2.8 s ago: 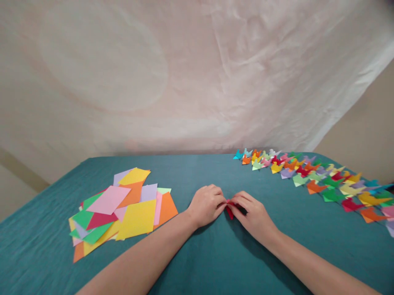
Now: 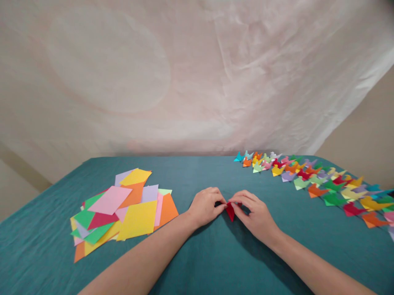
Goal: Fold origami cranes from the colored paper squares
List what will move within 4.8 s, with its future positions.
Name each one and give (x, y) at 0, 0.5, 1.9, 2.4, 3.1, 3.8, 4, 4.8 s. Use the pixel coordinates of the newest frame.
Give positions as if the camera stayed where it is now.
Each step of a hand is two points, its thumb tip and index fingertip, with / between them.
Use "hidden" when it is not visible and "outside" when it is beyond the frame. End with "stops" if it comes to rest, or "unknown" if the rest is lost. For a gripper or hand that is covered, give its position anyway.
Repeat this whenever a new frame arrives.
right hand: (235, 205)/(230, 205) (235, 205)/(230, 203) (233, 207)/(229, 207) (234, 208)/(229, 207) (234, 208)/(228, 207) (235, 209)/(227, 207) (236, 210)/(227, 207) (240, 214)/(227, 208)

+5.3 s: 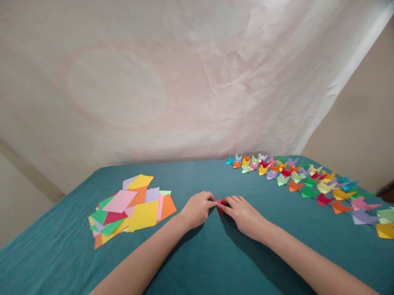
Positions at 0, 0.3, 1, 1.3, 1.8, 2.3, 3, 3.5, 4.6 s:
left hand: (209, 206)/(219, 207) (209, 206)/(220, 204) (210, 206)/(220, 204) (210, 206)/(221, 204) (214, 213)/(219, 211) (215, 214)/(220, 212) (215, 213)/(220, 210) (214, 214)/(221, 211) (215, 221)/(224, 221)

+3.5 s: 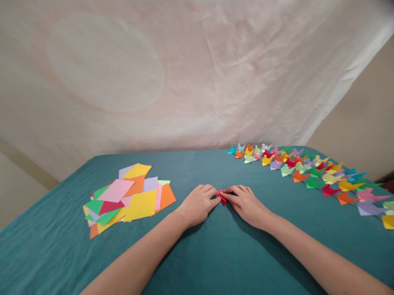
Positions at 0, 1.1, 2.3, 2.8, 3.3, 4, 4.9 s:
left hand: (215, 204)/(222, 201) (216, 212)/(225, 211) (209, 199)/(220, 194) (209, 198)/(221, 193) (209, 198)/(221, 194) (213, 198)/(221, 193) (216, 209)/(227, 205)
right hand: (231, 201)/(218, 194) (231, 202)/(218, 195) (235, 203)/(219, 197) (236, 202)/(220, 198) (243, 209)/(220, 201) (249, 213)/(222, 206) (249, 203)/(228, 203)

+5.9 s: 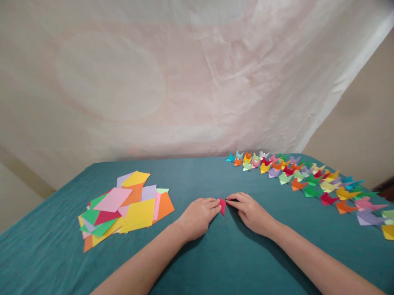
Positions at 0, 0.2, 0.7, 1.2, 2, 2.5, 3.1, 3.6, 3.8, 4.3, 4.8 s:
left hand: (210, 217)/(224, 209) (210, 215)/(224, 209) (213, 213)/(223, 211) (208, 210)/(220, 211) (212, 212)/(223, 208) (212, 212)/(224, 208) (214, 216)/(226, 213) (212, 217)/(224, 214) (212, 217)/(223, 214) (212, 213)/(222, 208) (218, 206)/(221, 205)
right hand: (241, 208)/(223, 203) (240, 208)/(223, 203) (237, 209)/(221, 201) (226, 216)/(217, 203) (226, 222)/(218, 207) (229, 224)/(219, 212) (233, 228)/(222, 222) (227, 212)/(219, 202) (225, 213)/(218, 201) (228, 210)/(219, 197) (229, 206)/(221, 203)

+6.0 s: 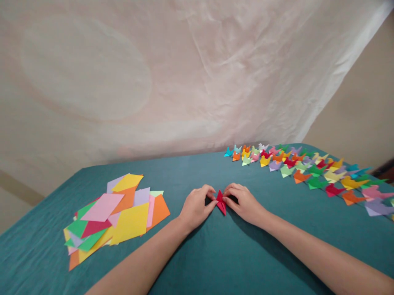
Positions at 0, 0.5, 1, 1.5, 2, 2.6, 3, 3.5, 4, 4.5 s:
left hand: (217, 203)/(217, 194) (221, 204)/(222, 204) (217, 207)/(224, 202) (216, 212)/(223, 202) (216, 213)/(222, 202) (214, 215)/(218, 203) (215, 213)/(219, 203) (214, 212)/(218, 202) (213, 213)/(219, 201) (215, 213)/(224, 199)
right hand: (224, 197)/(225, 201) (224, 199)/(226, 200) (227, 202)/(222, 201) (230, 207)/(223, 205) (231, 206)/(222, 204) (231, 207)/(222, 204) (231, 208)/(222, 207) stops

